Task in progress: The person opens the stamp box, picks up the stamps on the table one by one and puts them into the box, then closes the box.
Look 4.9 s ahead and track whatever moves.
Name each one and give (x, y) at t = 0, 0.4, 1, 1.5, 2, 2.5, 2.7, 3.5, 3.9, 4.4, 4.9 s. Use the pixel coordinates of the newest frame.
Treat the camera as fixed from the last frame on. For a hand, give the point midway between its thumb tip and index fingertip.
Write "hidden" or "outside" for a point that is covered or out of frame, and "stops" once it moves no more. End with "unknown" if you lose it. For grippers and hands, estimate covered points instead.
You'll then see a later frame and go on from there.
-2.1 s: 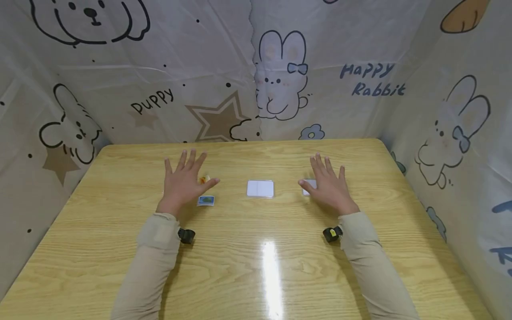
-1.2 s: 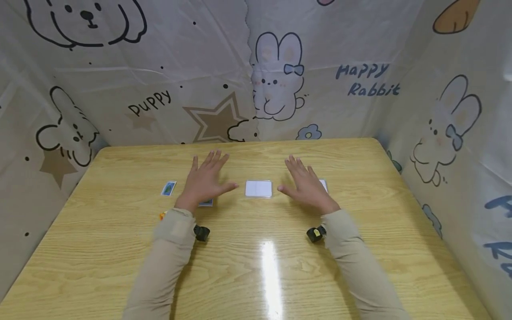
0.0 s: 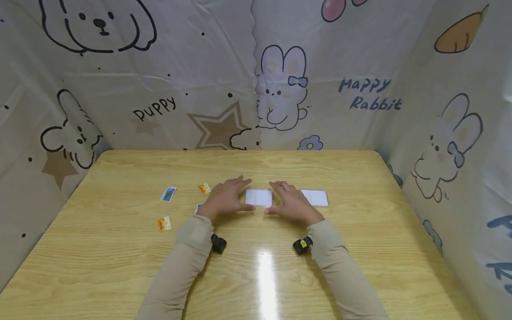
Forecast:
clear plastic box lid: (258, 197) (258, 197) (258, 197) (259, 197) (259, 198) (258, 197) (258, 197) (260, 217) (258, 230) (258, 238) (258, 239)
left hand: (253, 193) (254, 194) (253, 196) (253, 196) (253, 196) (252, 195) (251, 195) (254, 214) (253, 223) (252, 232) (251, 236)

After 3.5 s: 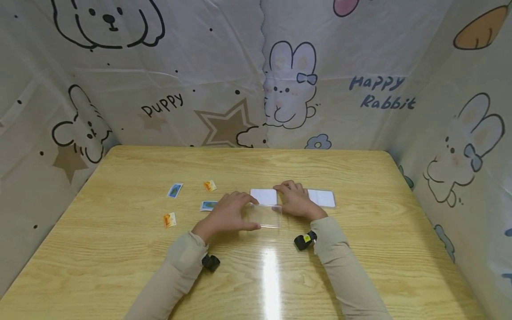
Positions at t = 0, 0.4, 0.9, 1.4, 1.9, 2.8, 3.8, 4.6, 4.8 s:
clear plastic box lid: (265, 216) (263, 229) (263, 238) (262, 239) (262, 238) (262, 238) hidden hidden hidden
left hand: (259, 213) (258, 223) (257, 231) (256, 235) (258, 235) (294, 203) (313, 189) (312, 195) (312, 196)
right hand: (272, 196) (272, 196) (272, 196) (272, 196) (272, 194) (304, 187) (328, 193) stops

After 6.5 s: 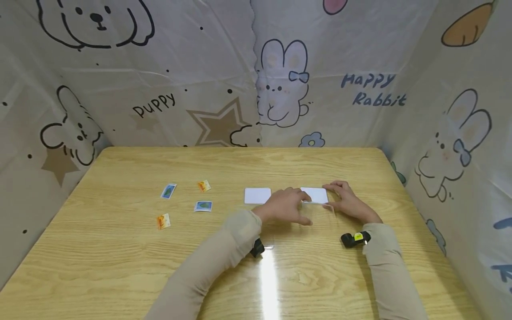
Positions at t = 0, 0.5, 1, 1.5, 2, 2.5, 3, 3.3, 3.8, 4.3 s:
clear plastic box lid: (318, 212) (319, 231) (319, 235) (319, 237) (319, 237) (319, 237) (319, 237) (319, 237) hidden hidden
left hand: (309, 210) (313, 227) (312, 232) (310, 234) (309, 228) (305, 219) (287, 206) (265, 198) (234, 195) (215, 199)
right hand: (321, 194) (321, 194) (321, 194) (321, 194) (321, 192) (320, 182) (303, 179) (288, 182) (270, 191) (266, 195)

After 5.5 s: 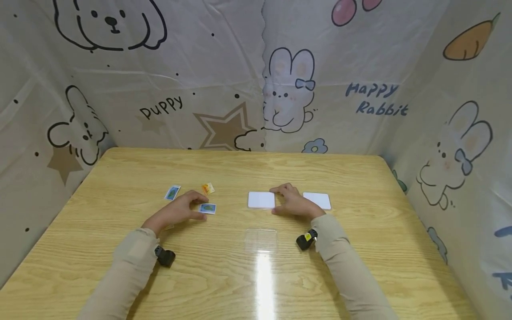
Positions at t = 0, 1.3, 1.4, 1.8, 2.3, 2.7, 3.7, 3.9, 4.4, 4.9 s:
blue-green postage stamp: (208, 209) (216, 206) (220, 205) (232, 199) (243, 197) (247, 197) stops
left hand: (209, 207) (219, 206) (223, 205) (234, 201) (245, 199) (250, 198) stops

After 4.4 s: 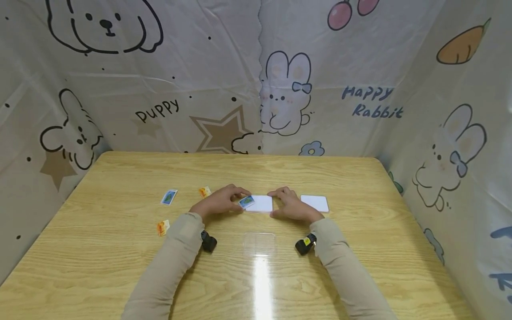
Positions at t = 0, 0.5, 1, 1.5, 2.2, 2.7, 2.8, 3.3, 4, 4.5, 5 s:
left hand: (247, 201) (248, 201) (248, 201) (248, 200) (249, 200) (246, 200) (247, 200) (248, 200) (247, 199) (233, 196) (203, 189)

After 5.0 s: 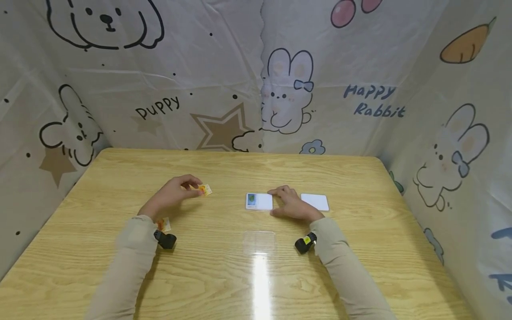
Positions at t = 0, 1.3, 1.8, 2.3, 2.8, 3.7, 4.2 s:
blue-green postage stamp: hidden (170, 194) (170, 194) (169, 194) (169, 193) (198, 185) (224, 187)
left hand: (203, 187) (175, 192) (173, 192) (174, 192) (175, 193) (203, 186) (228, 189)

